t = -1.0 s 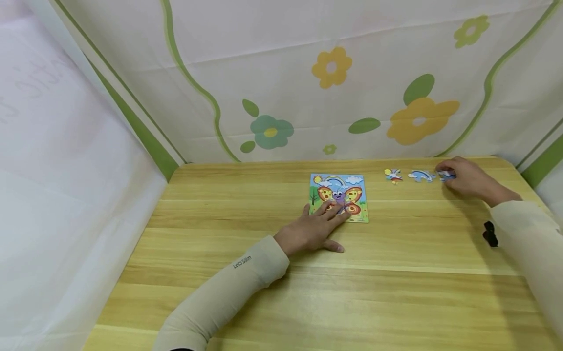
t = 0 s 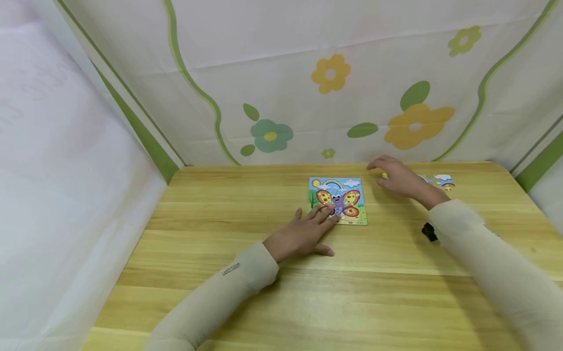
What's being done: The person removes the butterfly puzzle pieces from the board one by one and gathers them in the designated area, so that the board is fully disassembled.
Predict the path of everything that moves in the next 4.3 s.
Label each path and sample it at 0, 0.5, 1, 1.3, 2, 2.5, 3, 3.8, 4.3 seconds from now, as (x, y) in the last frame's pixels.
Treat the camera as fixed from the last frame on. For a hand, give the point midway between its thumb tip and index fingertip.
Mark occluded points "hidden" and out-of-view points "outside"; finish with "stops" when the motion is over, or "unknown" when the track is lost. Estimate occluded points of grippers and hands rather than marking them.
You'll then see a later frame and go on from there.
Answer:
right hand: (374, 175) (342, 184) (327, 192) (325, 195) (323, 198) (321, 197) stops

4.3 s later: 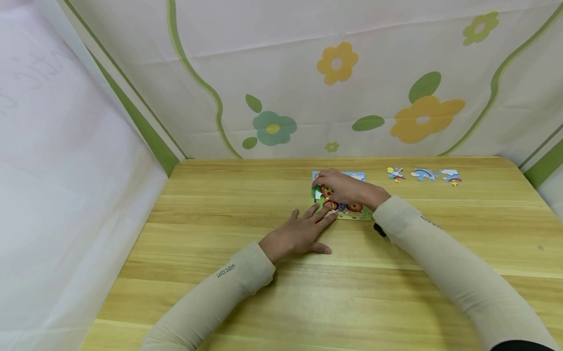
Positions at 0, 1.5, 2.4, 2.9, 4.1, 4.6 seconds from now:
puzzle piece with tree and wing: (322, 190) (322, 189) (331, 188) (355, 185) (399, 189) (398, 190)
right hand: (321, 194) (325, 189) (333, 186) (354, 182) (402, 187) (400, 189)

